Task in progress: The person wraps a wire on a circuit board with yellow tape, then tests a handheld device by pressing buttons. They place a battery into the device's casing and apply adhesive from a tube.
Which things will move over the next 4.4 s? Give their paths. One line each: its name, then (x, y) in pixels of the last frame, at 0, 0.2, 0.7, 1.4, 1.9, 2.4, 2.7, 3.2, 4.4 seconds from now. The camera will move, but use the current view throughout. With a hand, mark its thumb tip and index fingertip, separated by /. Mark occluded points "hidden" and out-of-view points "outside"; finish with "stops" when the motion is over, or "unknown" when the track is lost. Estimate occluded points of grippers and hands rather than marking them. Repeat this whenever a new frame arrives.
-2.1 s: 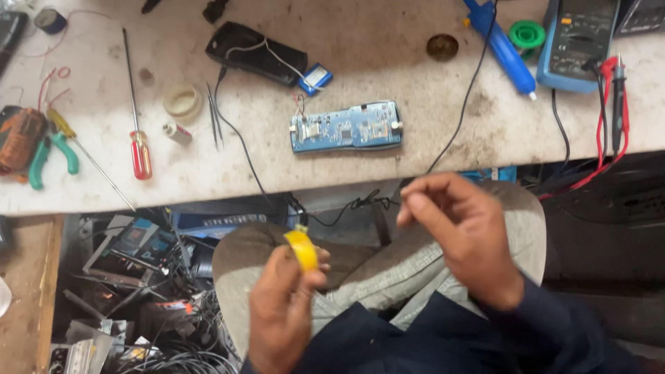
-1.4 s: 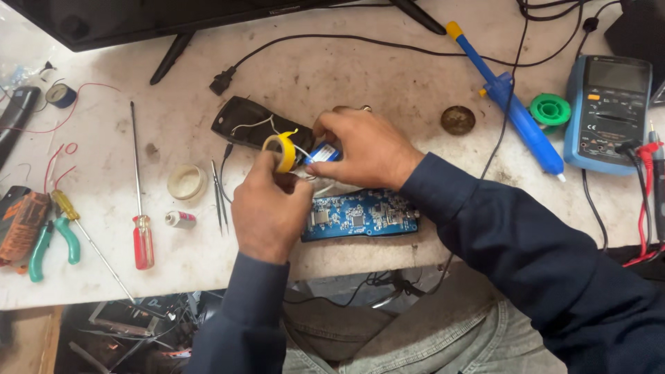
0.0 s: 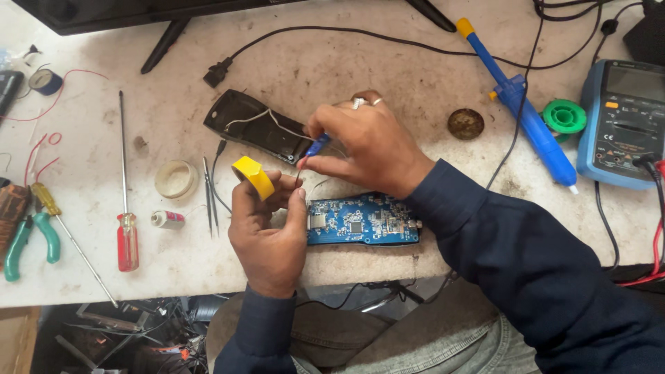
yellow tape roll: (253, 177) (254, 176) (331, 203) (339, 193) (336, 198) (319, 166) (329, 186) (326, 188) (320, 168)
small blue battery pack: (318, 144) (319, 148) (357, 146) (361, 150) (359, 149) (356, 159) (349, 158) (355, 148) (347, 151)
left hand: (299, 193)/(274, 173) (301, 192)/(274, 170) (338, 232)/(353, 215) (348, 214)/(364, 207) (341, 218)/(359, 204) (308, 206)/(327, 172) (326, 203)/(332, 186) (342, 202)/(318, 184) (328, 198)/(311, 182)
right hand: (302, 169)/(312, 135) (303, 168)/(313, 139) (339, 166)/(336, 155) (337, 172)/(337, 168) (334, 174)/(329, 161) (339, 177)/(324, 160) (334, 169)/(329, 162) (329, 166)/(325, 155) (329, 158)/(323, 148)

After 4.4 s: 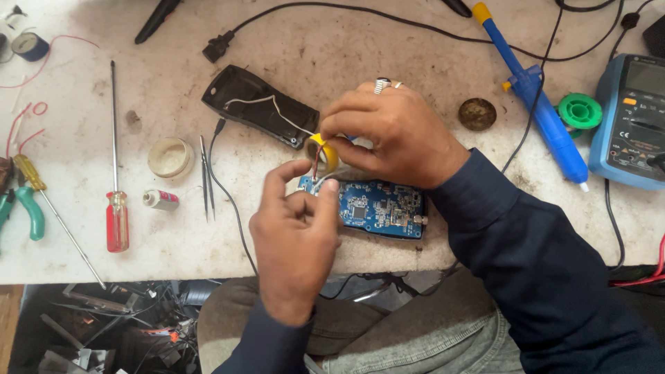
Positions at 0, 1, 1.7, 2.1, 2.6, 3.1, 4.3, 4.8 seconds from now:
yellow tape roll: (322, 154) (326, 165) (312, 139) (335, 158) (287, 139) (330, 153) (320, 164) (317, 158)
small blue battery pack: (351, 137) (366, 116) (355, 127) (362, 124) (359, 128) hidden (346, 129) hidden
left hand: (329, 185)/(311, 169) (317, 181)/(335, 179) (327, 174)/(314, 157) (349, 175)/(335, 174) (217, 172)/(277, 137) (320, 164)/(334, 159) (318, 178)/(296, 164) (332, 181)/(303, 192)
right hand: (331, 144)/(326, 133) (339, 134)/(327, 122) (331, 140)/(328, 131) (333, 138)/(330, 132) (329, 138)/(322, 131) (329, 136)/(324, 129) (322, 139)/(324, 136) (320, 128)/(322, 129)

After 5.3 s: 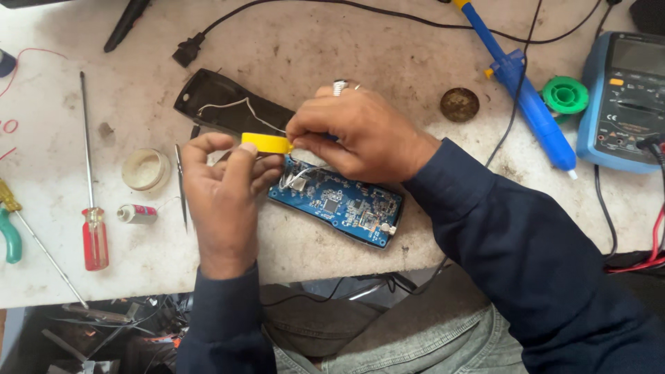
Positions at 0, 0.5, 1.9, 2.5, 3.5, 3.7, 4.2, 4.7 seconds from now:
yellow tape roll: (265, 144) (291, 141) (280, 153) hidden (277, 153) (272, 159) (277, 157) (279, 161)
small blue battery pack: hidden hidden hidden hidden (327, 117) (333, 121) (348, 129) hidden
left hand: (244, 147)/(228, 138) (284, 140)/(286, 129) (260, 153)/(272, 154) (288, 155)/(274, 153) (302, 143)/(286, 143) (301, 144)/(288, 144) (303, 141)/(292, 142) (307, 144)/(294, 143)
right hand: (299, 147)/(295, 136) (293, 141)/(292, 125) (306, 131)/(303, 132) (290, 152)/(293, 145) (298, 128)/(299, 134) (301, 117)/(304, 129) (335, 140)/(312, 145) (315, 141)/(316, 133)

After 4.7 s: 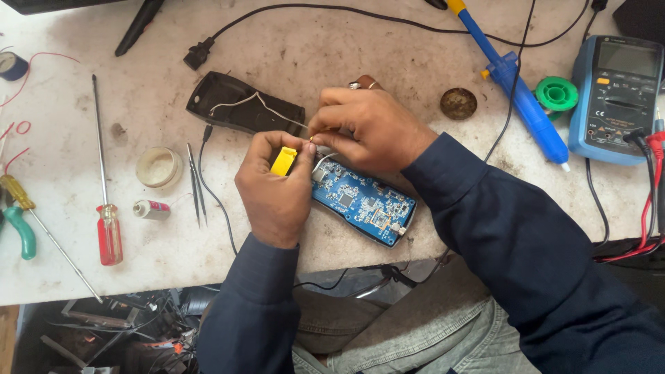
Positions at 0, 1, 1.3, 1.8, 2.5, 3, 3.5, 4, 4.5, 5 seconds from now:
yellow tape roll: (284, 161) (268, 287) outside hidden hidden hidden hidden hidden hidden hidden
handheld meter with blue circuit board: (359, 201) (359, 201) (359, 201) (359, 201) (359, 201) (359, 201) (356, 197) (353, 200) (352, 194) (304, 102)
left hand: (311, 145)/(298, 144) (281, 252)/(277, 244) (208, 356)/(199, 334) outside outside (176, 342)/(168, 323) (380, 257)/(354, 187) (370, 253)/(362, 209) (358, 229)/(368, 205) (285, 101)/(275, 66)
right hand: (319, 141)/(320, 134) (340, 120)/(352, 120) (341, 109)/(351, 110) (338, 86)/(353, 93) (338, 78)/(348, 87) (333, 91)/(337, 109) (333, 87)/(332, 104) (317, 101)/(331, 103) (316, 97)/(326, 103) (343, 66)/(318, 74)

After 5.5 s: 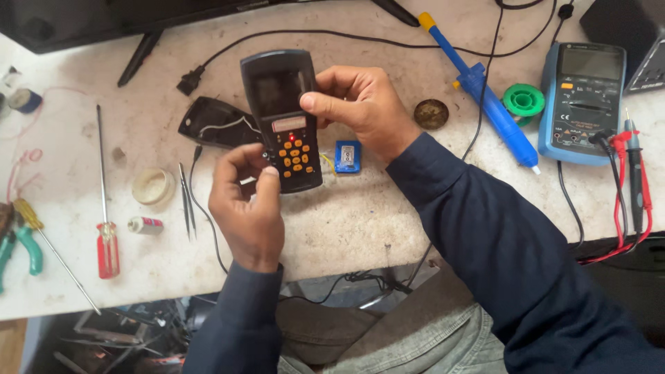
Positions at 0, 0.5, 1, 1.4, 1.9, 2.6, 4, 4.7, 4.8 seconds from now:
left hand: (267, 168)/(258, 149) (290, 178)/(283, 169) (288, 179)/(280, 171) (287, 178)/(280, 170) (289, 178)/(281, 171) (288, 179)/(280, 169) (290, 178)/(283, 170) (295, 175)/(287, 166) (295, 174)/(287, 166)
right hand: (310, 102)/(305, 97) (313, 103)/(309, 101) (312, 106)/(310, 105) (312, 107)/(311, 105) (314, 106)/(312, 106) (314, 107)/(312, 105) (325, 104)/(315, 98) (322, 136)/(305, 88) (323, 140)/(305, 87)

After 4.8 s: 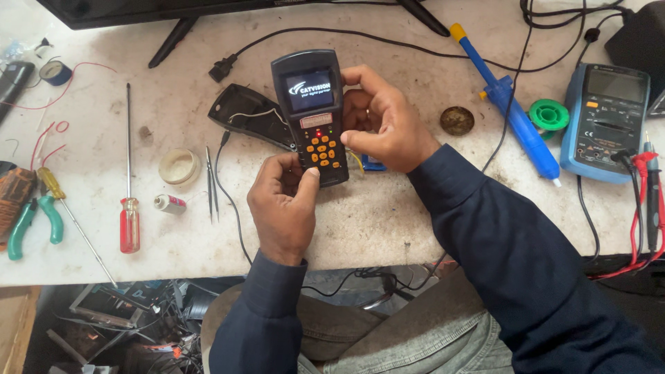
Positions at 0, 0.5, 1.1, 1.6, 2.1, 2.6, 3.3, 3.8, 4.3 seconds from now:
right hand: (343, 138)/(331, 85) (337, 143)/(328, 86) (334, 163)/(325, 80) stops

